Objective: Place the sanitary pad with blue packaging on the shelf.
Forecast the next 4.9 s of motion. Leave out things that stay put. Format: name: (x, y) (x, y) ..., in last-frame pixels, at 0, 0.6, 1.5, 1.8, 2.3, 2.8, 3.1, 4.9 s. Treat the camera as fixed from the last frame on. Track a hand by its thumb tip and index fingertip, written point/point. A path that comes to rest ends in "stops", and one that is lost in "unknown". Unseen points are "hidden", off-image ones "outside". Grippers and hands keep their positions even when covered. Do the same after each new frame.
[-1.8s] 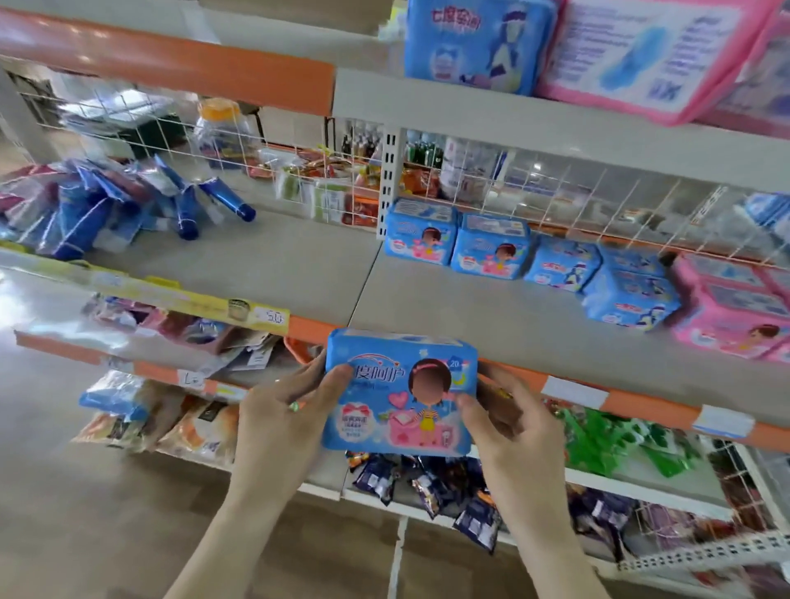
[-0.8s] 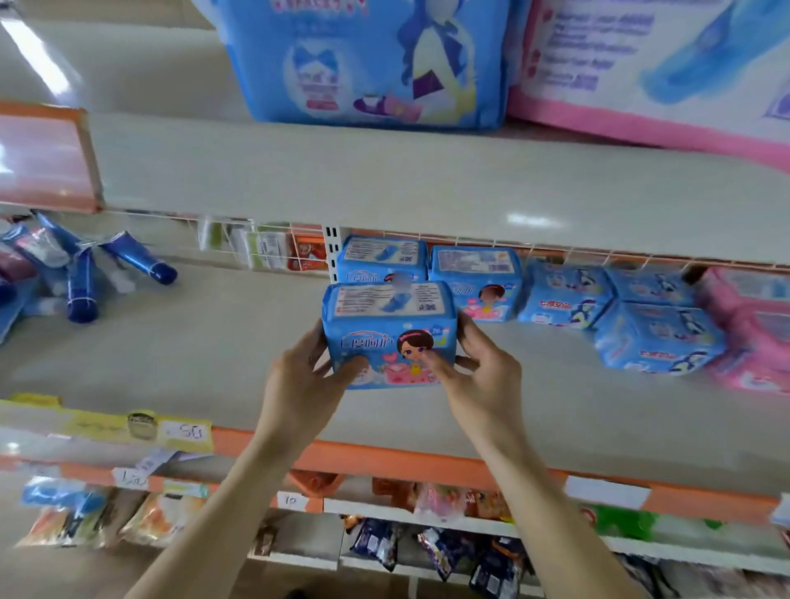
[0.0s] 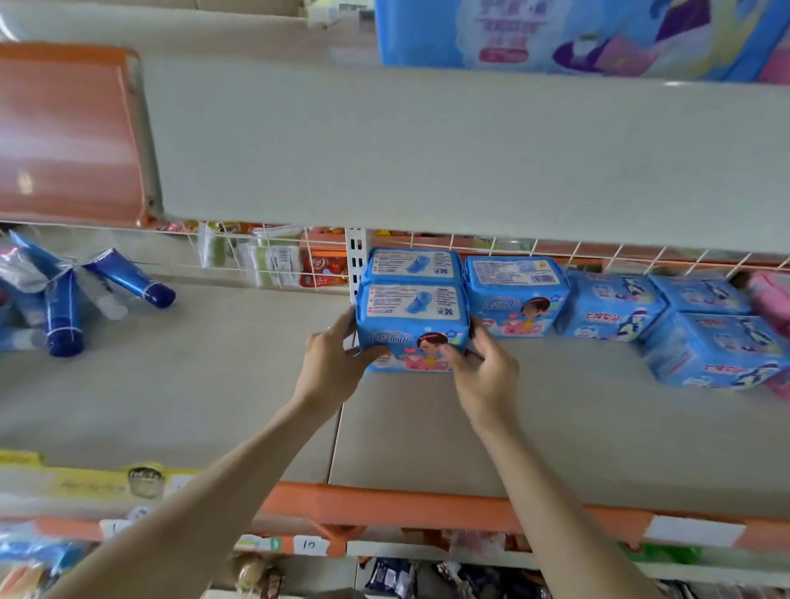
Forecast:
left hand: (380, 348)/(369, 304) (380, 351)/(347, 305) (518, 523)/(492, 386) outside unknown
right hand: (441, 350)/(459, 315) (435, 349)/(478, 313) (578, 486)/(625, 402) unknown

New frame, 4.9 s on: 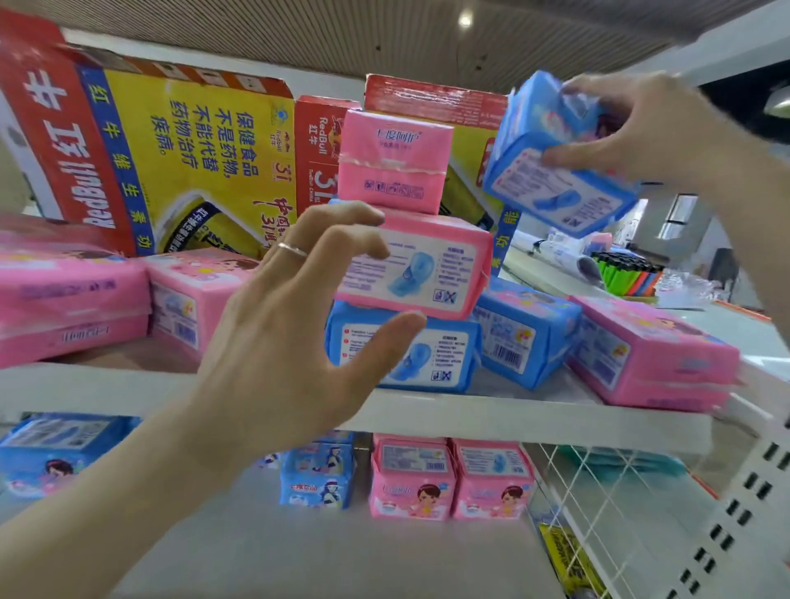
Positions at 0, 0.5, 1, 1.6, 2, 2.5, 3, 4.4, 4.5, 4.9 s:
blue sanitary pad pack with cartoon girl: (562, 154) (337, 284) outside outside outside outside (75, 532) (157, 460) (154, 460) (138, 462)
left hand: (416, 313)/(386, 259) (263, 325)/(283, 266) outside/(90, 590) outside outside outside (20, 539)/(33, 530) (115, 466)/(87, 480) (112, 468)/(83, 486) (24, 430)/(31, 434)

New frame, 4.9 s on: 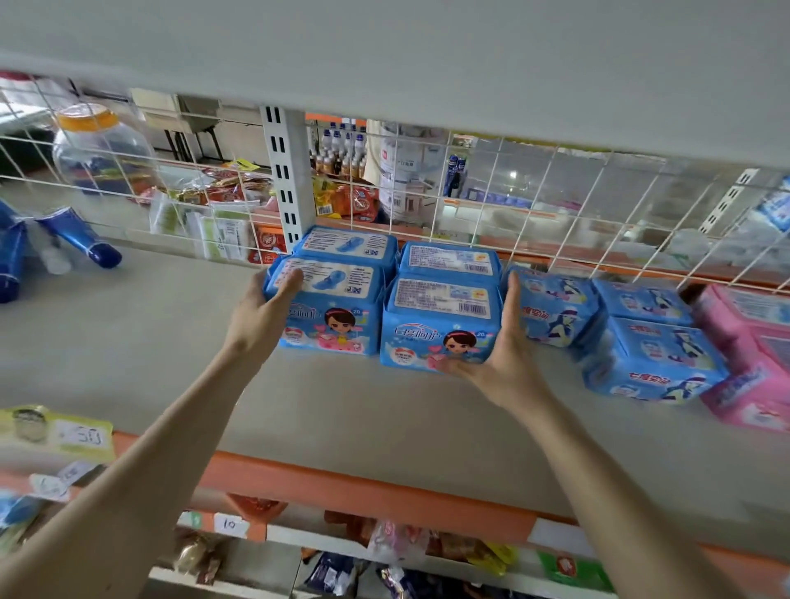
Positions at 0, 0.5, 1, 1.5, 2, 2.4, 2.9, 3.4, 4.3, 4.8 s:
left hand: (299, 270)/(287, 274) (299, 273)/(297, 275) (376, 338)/(322, 282) (371, 339)/(314, 284) (345, 411)/(330, 323) (261, 587)/(223, 407) unknown
right hand: (428, 357)/(515, 266) (433, 341)/(482, 285) (421, 350)/(441, 289) (413, 357)/(446, 291) (368, 387)/(424, 312) (347, 557)/(453, 373) unknown

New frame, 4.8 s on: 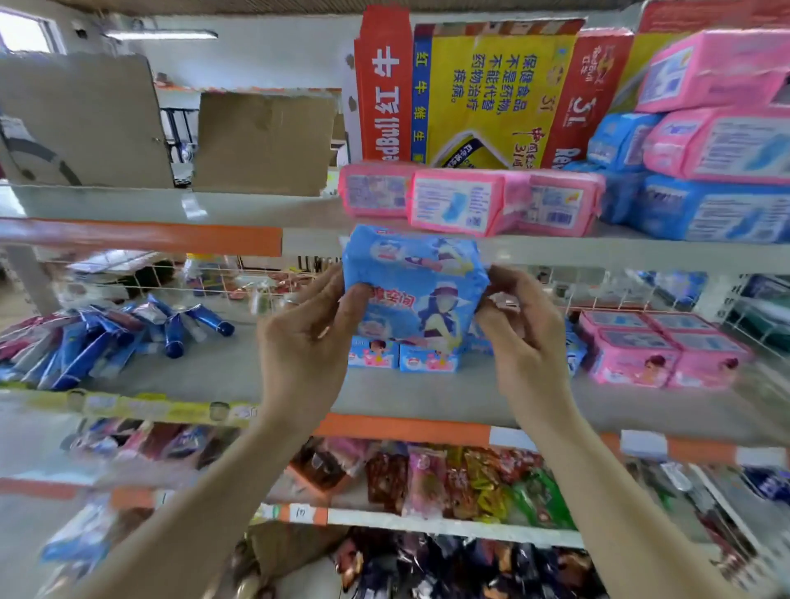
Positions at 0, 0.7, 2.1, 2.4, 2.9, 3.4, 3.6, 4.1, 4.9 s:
blue sanitary pad pack with woman in hat: (413, 290) (511, 428) (505, 353) (499, 351) stops
left hand: (359, 288)/(354, 266) (483, 388)/(456, 434) (493, 377)/(481, 349) (485, 379)/(506, 342) (488, 378)/(505, 340) (518, 368)/(514, 336) (525, 377)/(517, 345) (511, 396)/(491, 367) (689, 510)/(616, 447)
right hand: (485, 303)/(474, 276) (554, 391)/(567, 427) (520, 366)/(560, 329) (526, 360)/(548, 334) (526, 367)/(544, 334) (535, 361)/(556, 331) (538, 364)/(557, 334) (540, 394)/(550, 364) (718, 486)/(705, 418)

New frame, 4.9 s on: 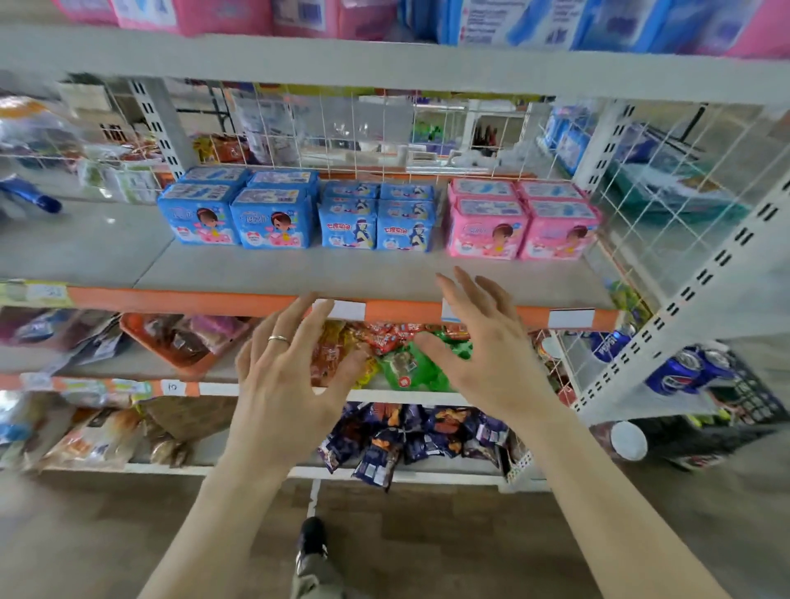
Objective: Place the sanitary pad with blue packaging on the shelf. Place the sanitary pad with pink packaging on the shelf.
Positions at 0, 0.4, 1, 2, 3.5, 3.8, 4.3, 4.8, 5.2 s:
pink sanitary pad pack with cartoon girl: (331, 17) (331, 17) (331, 17) outside (353, 313) (352, 304) (311, 287) (291, 231) (296, 234)
pink sanitary pad pack with white label: (191, 16) (191, 16) (191, 16) outside outside outside outside outside hidden
left hand: (359, 353)/(331, 298) (359, 302)/(337, 227) (200, 60)/outside (198, 45)/(214, 21) (290, 300)/(310, 299) (287, 298)/(312, 298) (231, 284)/(253, 268) (199, 261)/(191, 205) (211, 273)/(201, 215)
right hand: (417, 331)/(440, 268) (445, 260)/(465, 167) outside outside (414, 369)/(416, 289) (405, 333)/(416, 270) (340, 299)/(347, 238) (305, 273)/(303, 234) (298, 274)/(314, 232)

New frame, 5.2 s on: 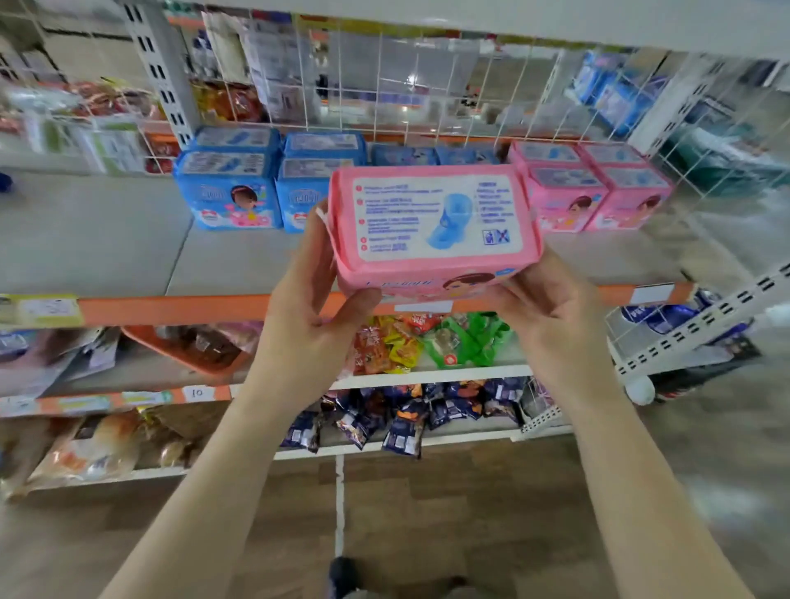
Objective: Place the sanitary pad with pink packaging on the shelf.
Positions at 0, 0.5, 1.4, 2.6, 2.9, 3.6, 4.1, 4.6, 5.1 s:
pink sanitary pad pack with cartoon girl: (432, 231) (498, 282) outside (697, 229) (684, 218) (663, 217) (669, 213) (667, 212) (684, 203)
left hand: (365, 295)/(339, 217) (448, 323)/(422, 252) (714, 285)/(660, 299) (675, 235)/(638, 212) (661, 242)/(641, 205) (640, 240)/(607, 204) (645, 233)/(613, 199) (644, 233)/(617, 202) (638, 236)/(611, 192)
right hand: (480, 291)/(489, 235) (550, 321)/(547, 271) outside (707, 226)/(708, 232) (680, 242)/(691, 215) (672, 238)/(676, 211) (664, 231)/(683, 207) (658, 233)/(681, 206) (676, 205)/(679, 179)

